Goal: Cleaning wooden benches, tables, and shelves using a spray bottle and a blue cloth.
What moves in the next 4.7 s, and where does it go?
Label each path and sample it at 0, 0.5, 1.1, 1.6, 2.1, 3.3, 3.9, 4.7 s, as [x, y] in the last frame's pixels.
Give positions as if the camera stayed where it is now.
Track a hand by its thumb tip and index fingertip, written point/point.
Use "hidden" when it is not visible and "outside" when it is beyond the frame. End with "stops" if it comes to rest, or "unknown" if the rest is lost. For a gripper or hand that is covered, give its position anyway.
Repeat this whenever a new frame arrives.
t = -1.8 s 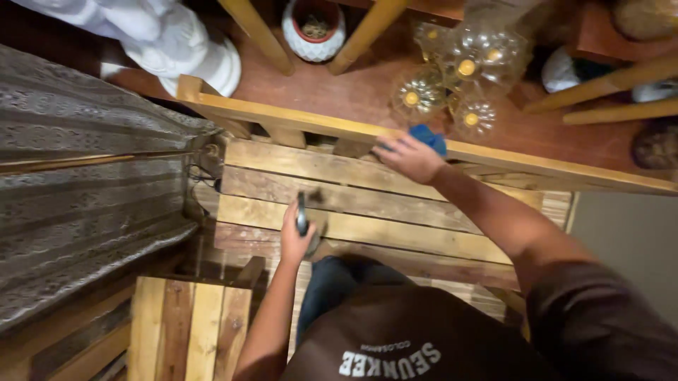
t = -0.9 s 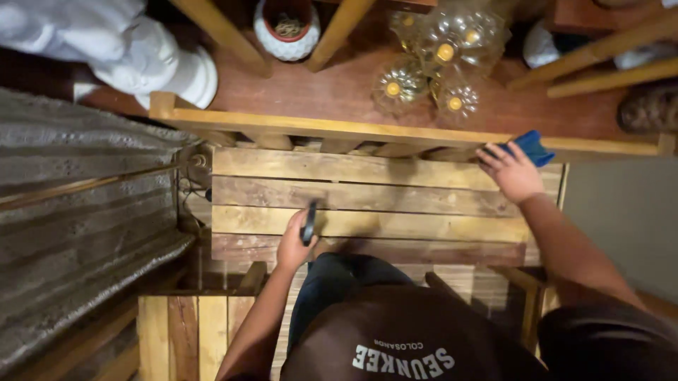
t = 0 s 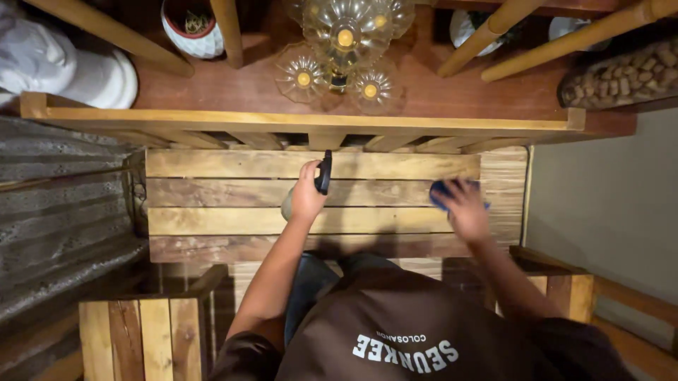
blue cloth: [449, 194] [369, 137] [332, 136] [345, 130] [158, 114] [459, 130] [494, 126] [498, 126]
spray bottle with black trigger: [310, 187] [273, 249] [264, 249] [272, 243] [240, 265] [314, 246] [386, 194] [416, 178]
left hand: [325, 186]/[318, 161] [280, 249]/[267, 227] [272, 250]/[259, 228] [277, 246]/[266, 222] [249, 266]/[231, 245] [320, 252]/[311, 225] [396, 195]/[401, 170] [426, 185]/[434, 157]
right hand: [450, 209]/[433, 193] [342, 155]/[320, 145] [342, 149]/[321, 145] [333, 142]/[318, 113] [129, 128]/[95, 113] [464, 146]/[456, 124] [492, 136]/[498, 113] [498, 138]/[500, 115]

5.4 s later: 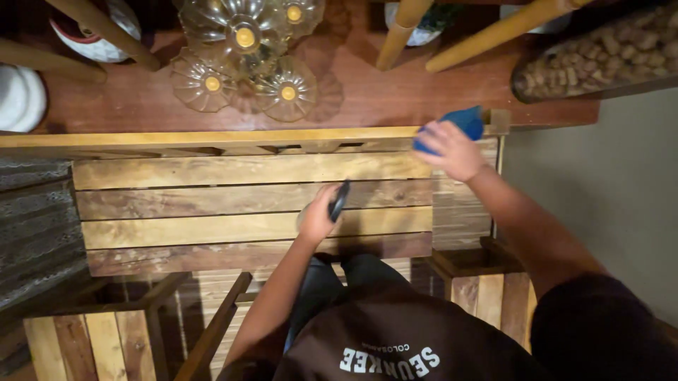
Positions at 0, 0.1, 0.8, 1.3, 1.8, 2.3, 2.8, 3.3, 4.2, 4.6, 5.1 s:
blue cloth: [456, 127] [400, 129] [282, 138] [442, 135] [219, 143] [332, 135] [475, 136] [474, 251] [455, 138] [416, 140] [485, 110]
spray bottle with black trigger: [331, 208] [294, 228] [262, 258] [286, 253] [259, 265] [261, 260] [341, 241] [429, 185] [316, 253] [331, 241] [328, 252]
left hand: [341, 211]/[338, 186] [315, 236]/[300, 208] [271, 265]/[256, 241] [293, 261]/[286, 236] [266, 271]/[254, 247] [269, 266]/[261, 242] [351, 248]/[351, 222] [441, 193]/[451, 168] [323, 260]/[318, 233] [339, 248]/[336, 220] [332, 259]/[333, 232]
right hand: [429, 157]/[417, 142] [380, 163]/[360, 158] [294, 163]/[273, 157] [442, 161]/[417, 151] [223, 175]/[212, 168] [334, 164]/[312, 160] [464, 173]/[447, 164] [477, 251]/[499, 231] [461, 132]/[454, 125] [434, 134]/[428, 131] [475, 121]/[505, 97]

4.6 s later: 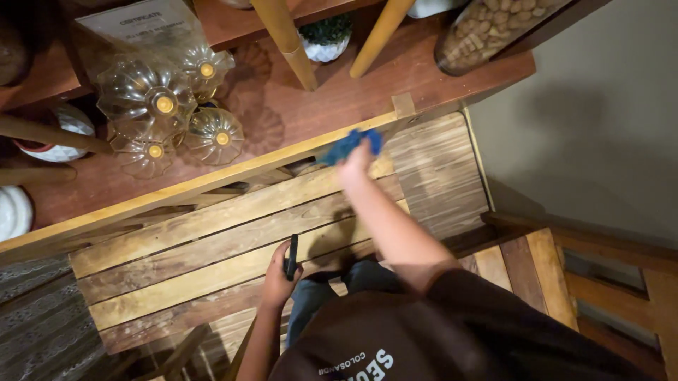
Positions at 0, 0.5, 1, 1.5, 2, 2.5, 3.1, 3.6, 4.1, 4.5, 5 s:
blue cloth: [352, 146] [386, 102] [393, 80] [274, 154] [268, 154] [381, 103] [321, 125] [231, 136] [236, 132] stops
spray bottle with black trigger: [289, 262] [292, 274] [279, 274] [268, 299] [244, 295] [261, 296] [193, 325] [113, 328] [76, 334] [70, 333] [72, 338]
left hand: [300, 267]/[289, 241] [298, 280]/[291, 254] [286, 283]/[278, 256] [276, 308]/[265, 279] [253, 299]/[242, 277] [269, 300]/[255, 277] [194, 314]/[169, 313] [114, 320]/[93, 318] [77, 324]/[53, 326] [70, 322]/[44, 324] [73, 328]/[49, 329]
right hand: [366, 136]/[360, 135] [383, 114]/[397, 85] [395, 83]/[401, 56] [251, 167]/[232, 151] [270, 170]/[250, 156] [383, 115]/[373, 89] [330, 131]/[317, 110] [234, 143]/[223, 125] [240, 139]/[230, 121] stops

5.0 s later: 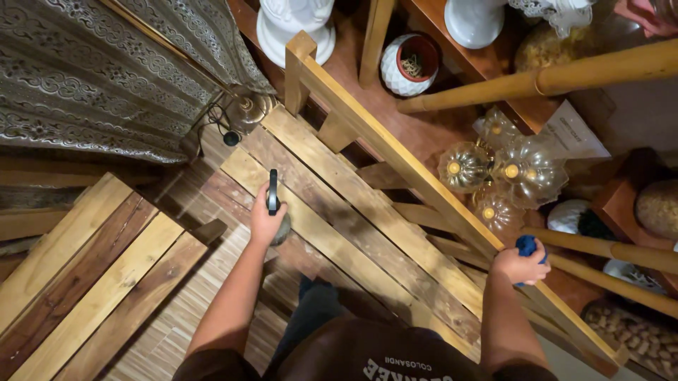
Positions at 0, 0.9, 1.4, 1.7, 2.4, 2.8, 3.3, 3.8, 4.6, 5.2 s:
blue cloth: [527, 249] [533, 246] [531, 252] [412, 159] [295, 61] [292, 69] [284, 107] [287, 80] [351, 225] [360, 123]
spray bottle with black trigger: [275, 207] [282, 182] [282, 146] [285, 141] [287, 136] [268, 172] [239, 175] [250, 185] [285, 178] [303, 182]
left hand: [285, 202]/[271, 181] [290, 172]/[274, 154] [290, 133]/[279, 117] [293, 127]/[286, 117] [296, 122]/[290, 109] [274, 163]/[264, 151] [247, 168]/[230, 159] [259, 179]/[245, 166] [297, 178]/[291, 158] [312, 184]/[309, 166]
right hand: [518, 251]/[536, 242] [526, 252]/[543, 244] [521, 259]/[537, 248] [410, 178]/[405, 155] [301, 78]/[281, 51] [280, 83]/[259, 68] [274, 118]/[261, 107] [278, 94]/[275, 81] [355, 229]/[348, 209] [355, 141]/[352, 125]

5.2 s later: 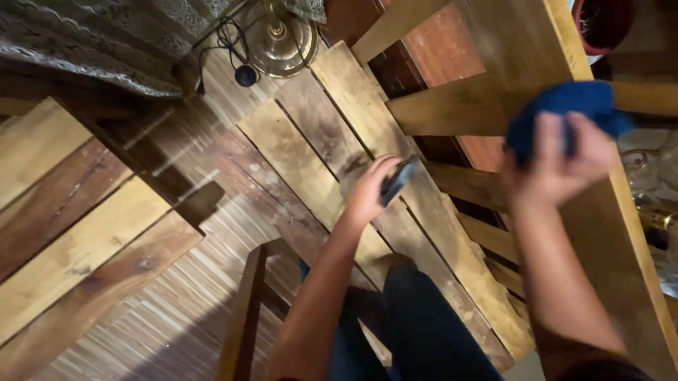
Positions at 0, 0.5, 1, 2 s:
blue cloth: [564, 119] [393, 116] [501, 123] [415, 102]
spray bottle with black trigger: [381, 182] [339, 205] [345, 206] [348, 204]
left hand: [395, 188]/[398, 159] [352, 203]/[345, 179] [360, 204]/[352, 183] [355, 196]/[354, 181]
right hand: [521, 145]/[556, 119] [380, 132]/[363, 112] [469, 127]/[477, 139] [403, 116]/[393, 96]

